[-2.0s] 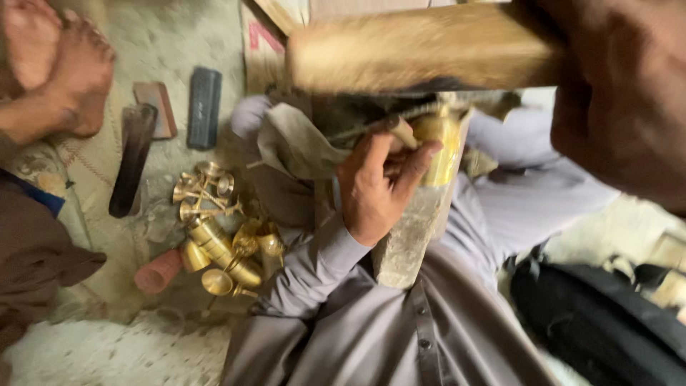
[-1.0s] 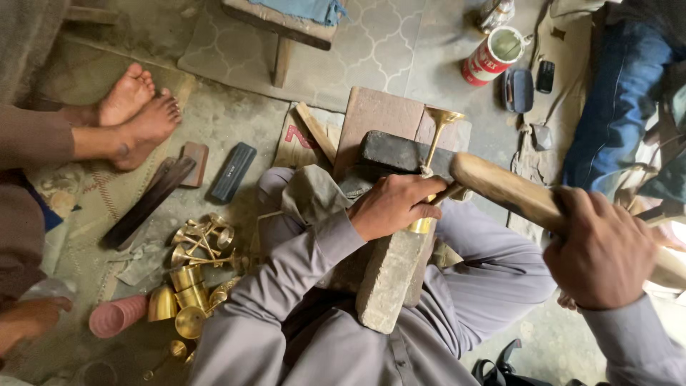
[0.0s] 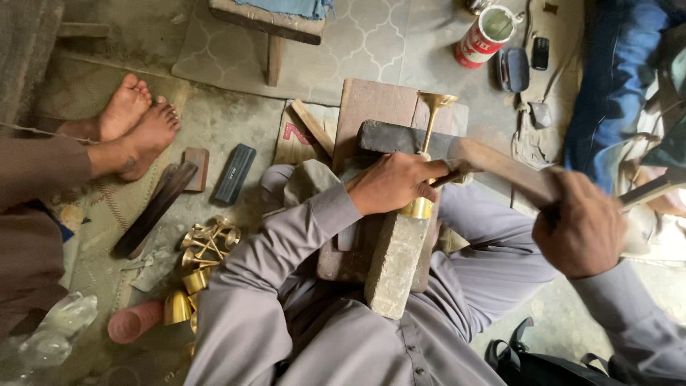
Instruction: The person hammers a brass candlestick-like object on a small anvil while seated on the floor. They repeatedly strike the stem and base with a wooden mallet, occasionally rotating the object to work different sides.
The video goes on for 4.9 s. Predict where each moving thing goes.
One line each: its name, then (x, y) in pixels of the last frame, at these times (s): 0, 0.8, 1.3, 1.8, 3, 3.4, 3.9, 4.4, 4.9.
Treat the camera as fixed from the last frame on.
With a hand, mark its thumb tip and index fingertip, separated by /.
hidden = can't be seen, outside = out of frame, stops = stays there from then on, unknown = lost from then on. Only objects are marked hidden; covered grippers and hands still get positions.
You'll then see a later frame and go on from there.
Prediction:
wooden mallet stick: (531, 184) (568, 202) (580, 211) (588, 207) (576, 195) (602, 192) (567, 206) (559, 210) (459, 197)
small engraving chisel: (444, 180) (448, 183) (460, 198) (458, 197) (451, 192) (451, 193) (446, 192) (443, 191) (394, 188)
left hand: (444, 197)/(448, 170) (442, 204)/(449, 173) (448, 214)/(465, 187) (449, 213)/(459, 187) (446, 212)/(448, 186) (446, 213)/(446, 187) (444, 211)/(447, 185) (440, 208)/(445, 184) (401, 201)/(392, 186)
right hand: (560, 209)/(555, 180) (565, 220)/(574, 197) (558, 234)/(566, 219) (550, 228)/(560, 221) (588, 227)/(586, 215) (577, 227)/(590, 207) (589, 232)/(593, 219) (578, 224)/(585, 213) (428, 224)/(459, 207)

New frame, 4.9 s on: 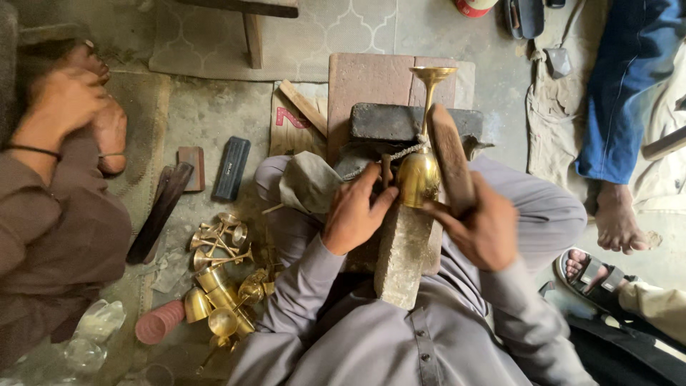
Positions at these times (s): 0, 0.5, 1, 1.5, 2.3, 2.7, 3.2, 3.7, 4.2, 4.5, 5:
wooden mallet stick: (457, 177) (475, 179) (558, 158) (590, 148) (617, 141) (552, 157) (622, 118) (564, 157) (610, 126) (560, 144) (570, 150)
small engraving chisel: (386, 175) (396, 159) (456, 157) (460, 158) (458, 161) (453, 158) (454, 158) (447, 166) (449, 152) stops
brass goblet: (422, 143) (424, 142) (436, 135) stops
left hand: (395, 189)/(384, 173) (412, 173)/(398, 154) (454, 180)/(451, 147) (460, 180)/(458, 148) (462, 181)/(456, 150) (457, 174)/(444, 151) (460, 174)/(448, 145) (453, 185)/(439, 158) (458, 170)/(449, 142) (455, 169)/(447, 141) (453, 173)/(443, 146)
right hand: (426, 209)/(458, 187) (450, 201)/(458, 182) (543, 192)/(575, 154) (554, 189)/(588, 149) (571, 192)/(606, 148) (573, 179)/(564, 148) (569, 175)/(603, 128) (571, 185)/(581, 138) (581, 164)/(626, 117) (575, 167)/(594, 121) (580, 166)/(576, 122)

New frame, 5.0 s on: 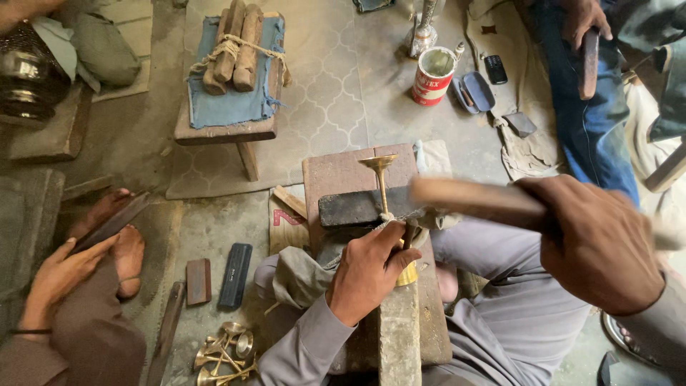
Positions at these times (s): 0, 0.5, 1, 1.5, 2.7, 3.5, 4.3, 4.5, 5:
wooden mallet stick: (531, 210) (531, 179) (533, 212) (533, 199) (542, 161) (523, 207) (512, 231) (446, 250) (444, 245)
small engraving chisel: (408, 237) (407, 233) (411, 242) (406, 236) (407, 236) (407, 238) (389, 240) (359, 250) (355, 247)
left hand: (421, 254)/(407, 229) (420, 247)/(402, 229) (421, 252)/(407, 230) (417, 247)/(401, 231) (417, 247)/(402, 228) (421, 250)/(401, 239) (404, 245)/(395, 239) (373, 253)/(364, 251) (371, 247)/(363, 239)
right hand: (549, 224)/(524, 183) (533, 211)/(545, 168) (546, 217)/(524, 189) (536, 198)/(516, 182) (536, 211)/(551, 156) (549, 220)/(531, 179) (518, 238)/(500, 204) (421, 272)/(436, 232) (414, 265)/(436, 245)

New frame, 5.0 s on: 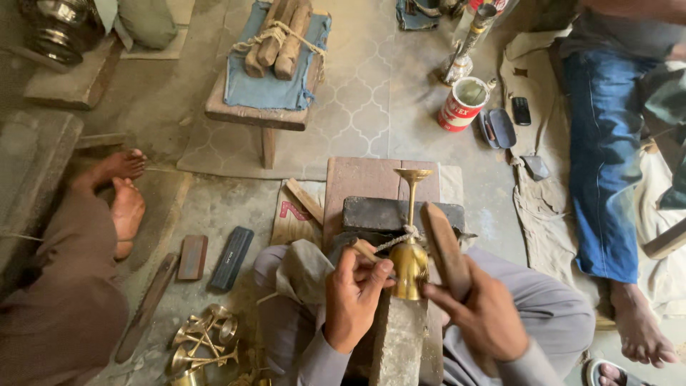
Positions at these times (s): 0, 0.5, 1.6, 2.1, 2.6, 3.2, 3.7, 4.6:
wooden mallet stick: (456, 273) (522, 220) (498, 210) (505, 212) (510, 217) (499, 203) (504, 214) (505, 218)
small engraving chisel: (371, 258) (388, 258) (397, 259) (397, 258) (403, 266) (398, 262) (401, 264) (403, 269)
left hand: (388, 261)/(379, 252) (402, 263)/(393, 257) (411, 266)/(402, 263) (414, 265)/(402, 265) (418, 271)/(407, 264) (416, 270)/(403, 271) (420, 272)/(407, 270) (421, 275)/(409, 273)
right hand: (424, 288)/(446, 273) (530, 235)/(498, 189) (505, 219)/(476, 181) (504, 197)/(484, 177) (511, 215)/(485, 186) (503, 211)/(482, 182) (512, 218)/(490, 182) (507, 214)/(482, 184)

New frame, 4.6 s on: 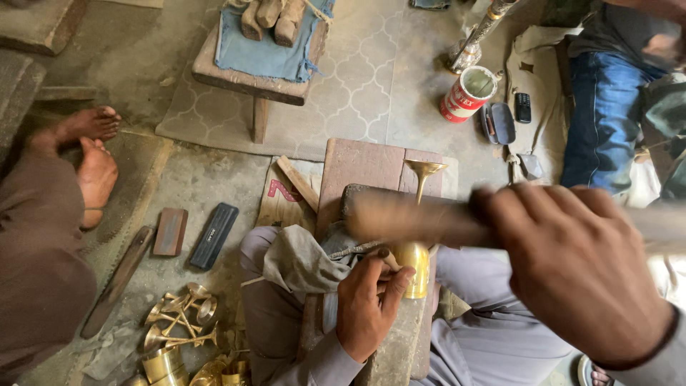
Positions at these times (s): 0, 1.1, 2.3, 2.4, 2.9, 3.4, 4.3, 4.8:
wooden mallet stick: (509, 223) (535, 234) (522, 230) (520, 219) (524, 224) (533, 233) (522, 216) (515, 234)
small engraving chisel: (391, 263) (393, 268) (429, 255) (430, 252) (430, 253) (430, 249) (428, 255) (427, 257)
left hand: (410, 271)/(397, 268) (406, 271)/(393, 266) (437, 269)/(431, 252) (437, 269)/(432, 253) (436, 270)/(430, 254) (436, 269)/(437, 248) (436, 272)/(436, 250) (437, 274)/(433, 255)
right hand: (511, 219)/(489, 185) (518, 237)/(492, 197) (528, 245)/(526, 220) (522, 243)/(530, 214) (537, 241)/(536, 214) (546, 244)/(550, 216) (515, 246)/(516, 217) (517, 249)/(520, 223)

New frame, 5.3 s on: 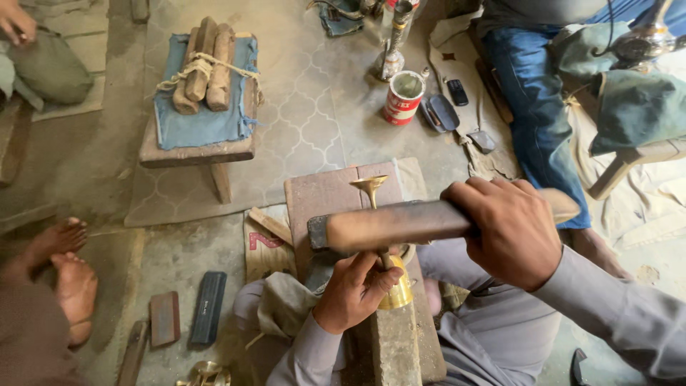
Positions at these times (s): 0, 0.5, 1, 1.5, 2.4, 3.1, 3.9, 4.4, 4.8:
wooden mallet stick: (452, 219) (460, 220) (454, 216) (461, 213) (457, 201) (447, 195) (440, 214) (489, 241) (512, 286)
small engraving chisel: (386, 261) (392, 260) (392, 260) (392, 261) (389, 263) (386, 264) (384, 265) (362, 270) (259, 345)
left hand: (400, 273)/(393, 251) (405, 275)/(399, 251) (405, 274)/(400, 253) (404, 276)/(399, 252) (402, 277)/(398, 258) (400, 279)/(398, 258) (398, 279)/(396, 258) (375, 280)/(375, 262) (265, 338)/(260, 329)
right hand: (463, 232)/(452, 206) (467, 232)/(456, 205) (474, 231)/(467, 204) (475, 235)/(463, 206) (460, 230)/(454, 202) (458, 224)/(447, 201) (462, 225)/(451, 200) (498, 251)/(490, 229) (488, 306)/(502, 296)

